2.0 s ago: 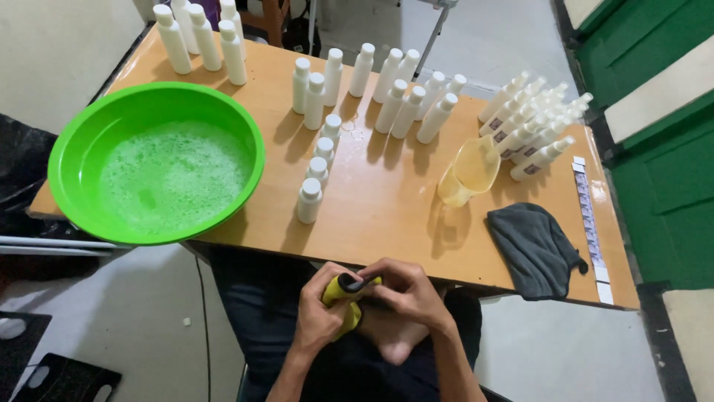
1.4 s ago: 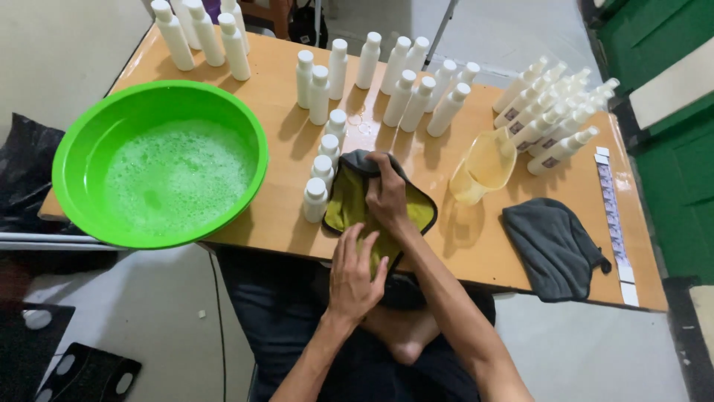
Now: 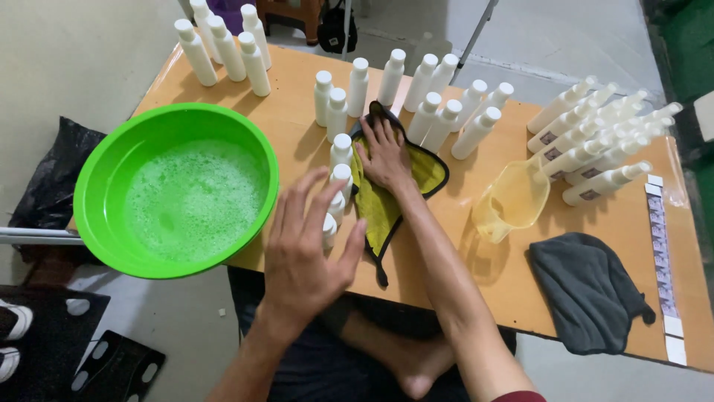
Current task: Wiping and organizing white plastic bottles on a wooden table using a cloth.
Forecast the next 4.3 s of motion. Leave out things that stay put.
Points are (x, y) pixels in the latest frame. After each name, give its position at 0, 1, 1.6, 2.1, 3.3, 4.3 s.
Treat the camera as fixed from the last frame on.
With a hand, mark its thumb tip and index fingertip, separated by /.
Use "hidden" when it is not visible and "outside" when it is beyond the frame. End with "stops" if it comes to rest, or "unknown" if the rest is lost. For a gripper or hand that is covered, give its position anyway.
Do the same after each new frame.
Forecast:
yellow and grey cloth: (393, 192) (400, 214) (410, 228) (417, 261) (416, 235) (415, 239)
left hand: (359, 226)/(342, 179) (365, 179)/(341, 124) (362, 190)/(354, 130) (346, 193)/(352, 133) (360, 159)/(352, 131) (340, 101)/(333, 88)
right hand: (358, 145)/(365, 118) (373, 177)/(380, 151) (403, 186)/(439, 171) (402, 230)/(438, 210) (411, 194)/(444, 177) (410, 195)/(446, 178)

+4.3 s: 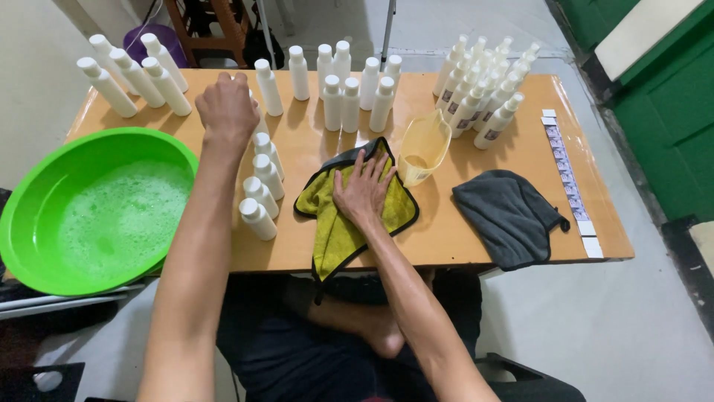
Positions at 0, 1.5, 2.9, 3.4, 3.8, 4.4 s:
yellow and grey cloth: (353, 210) (340, 221) (381, 233) (371, 227) (354, 248) (369, 253)
white plastic bottle: (253, 113) (355, 157) (393, 210) (383, 213) (367, 228) (370, 228)
left hand: (248, 100)/(238, 89) (362, 166)/(369, 139) (359, 217)/(331, 177) (367, 271)/(355, 231) (368, 278)/(362, 252) (382, 275)/(368, 239)
right hand: (336, 171)/(366, 150) (338, 195)/(376, 145) (378, 229)/(385, 196) (370, 232)/(383, 193) (354, 256)/(376, 214) (384, 257)/(381, 233)

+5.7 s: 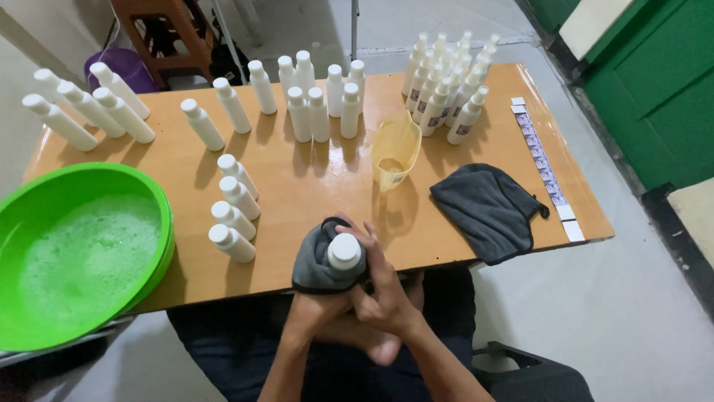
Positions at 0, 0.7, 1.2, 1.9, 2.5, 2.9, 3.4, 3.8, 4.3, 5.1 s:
yellow and grey cloth: (321, 268) (330, 270) (332, 273) (368, 275) (348, 301) (350, 331) (354, 306) (343, 292) (349, 335) (346, 293)
white plastic bottle: (345, 256) (352, 242) (367, 245) (398, 218) (334, 262) (345, 277) (332, 247) (334, 239) (337, 293) (362, 254)
left hand: (364, 273)/(353, 240) (371, 268)/(363, 239) (372, 270)/(368, 242) (355, 357)/(353, 326) (370, 228)/(385, 226) (392, 265)/(411, 262) (327, 173)/(364, 206) (326, 166)/(360, 145) (376, 272)/(405, 264) (300, 299)/(300, 278)
right hand: (344, 272)/(334, 228) (326, 282)/(336, 228) (333, 282)/(350, 236) (381, 257)/(391, 213) (327, 296)/(334, 256) (342, 307)/(324, 247) (328, 293)/(323, 268) (331, 281)/(331, 246) (343, 329)/(321, 305) (352, 302)/(372, 227)

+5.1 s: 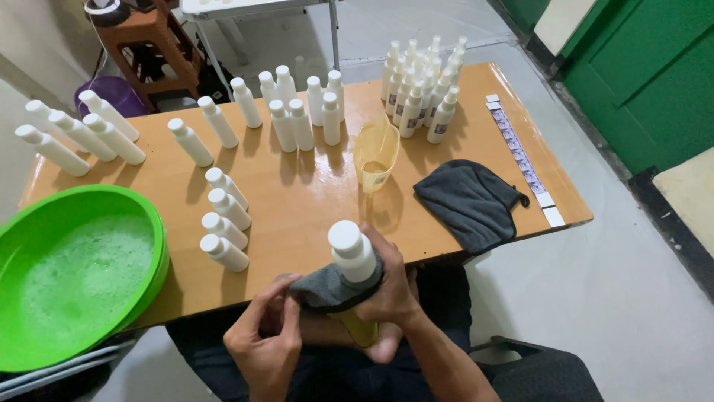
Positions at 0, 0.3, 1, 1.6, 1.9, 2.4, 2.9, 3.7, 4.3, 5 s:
yellow and grey cloth: (337, 293) (325, 280) (343, 317) (377, 306) (382, 280) (395, 289) (400, 285) (402, 286) (399, 279) (388, 254)
white plastic bottle: (353, 255) (339, 288) (318, 294) (338, 292) (314, 248) (278, 159) (262, 177) (253, 181) stops
left hand: (293, 301)/(292, 280) (316, 296)/(286, 250) (325, 260)/(303, 204) (289, 271)/(283, 210) (326, 240)/(311, 182) (279, 160)/(270, 115) (257, 183)/(257, 148) (192, 117)/(185, 107) (175, 130)/(175, 120) (177, 134)/(166, 112)
right hand: (345, 301)/(359, 227) (324, 331)/(338, 282) (333, 327)/(333, 280) (392, 272)/(354, 271) (392, 237)/(360, 234) (384, 256)/(363, 234) (393, 259)/(374, 234) (396, 241)/(371, 233) (393, 242)/(379, 248) (419, 275)/(406, 241)

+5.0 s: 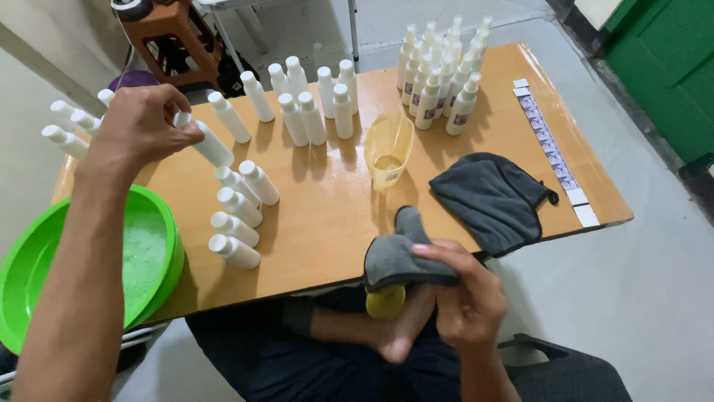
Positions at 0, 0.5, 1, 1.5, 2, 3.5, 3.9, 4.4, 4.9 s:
yellow and grey cloth: (402, 264) (419, 250) (439, 277) (373, 293) (401, 279) (399, 250) (402, 274) (380, 295) (381, 301)
white plastic bottle: (206, 141) (284, 165) (361, 205) (380, 227) (392, 232) (423, 241) (424, 253) (404, 277) (400, 262)
left hand: (192, 135)/(182, 113) (266, 156)/(267, 122) (348, 197)/(339, 170) (387, 240)/(376, 214) (392, 247)/(387, 214) (414, 330)/(397, 270) (402, 335)/(391, 276) (393, 333)/(379, 285) (386, 329)/(378, 270)
right hand: (435, 287)/(422, 252) (429, 264)/(430, 247) (415, 269)/(449, 248) (368, 268)/(423, 227) (403, 254)/(448, 253) (419, 254)/(440, 225) (421, 271)/(441, 259) (394, 297)/(412, 264) (406, 283)/(426, 273)

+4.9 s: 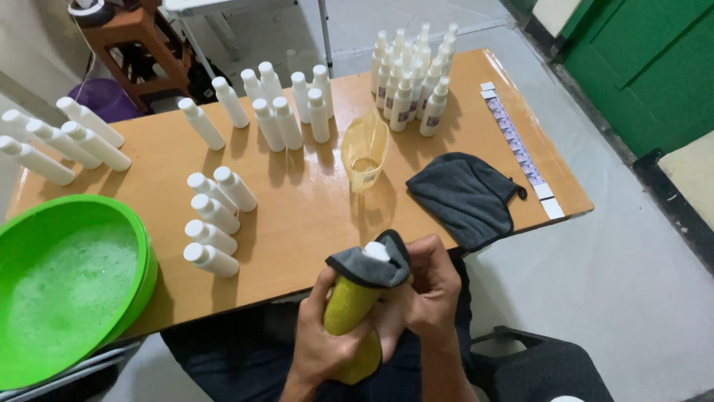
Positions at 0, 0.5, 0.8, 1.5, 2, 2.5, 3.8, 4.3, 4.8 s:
yellow and grey cloth: (359, 296) (364, 286) (372, 295) (341, 294) (327, 299) (348, 294) (337, 349) (338, 335) (340, 322)
white plastic bottle: (375, 256) (380, 268) (379, 273) (360, 278) (334, 277) (389, 246) hidden (345, 252) (336, 284)
left hand: (366, 323)/(355, 265) (382, 311)/(358, 259) (379, 314)/(360, 270) (373, 300)/(337, 261) (356, 304)/(315, 265) (359, 324)/(327, 267) (351, 271)/(402, 267) (373, 268)/(309, 166) (358, 262)/(390, 186)
right hand: (383, 276)/(401, 264) (379, 286)/(381, 253) (394, 283)/(397, 245) (329, 313)/(343, 267) (310, 316)/(320, 270) (343, 273)/(350, 239) (342, 342)/(331, 324) (313, 295)/(308, 257) (340, 329)/(325, 295)

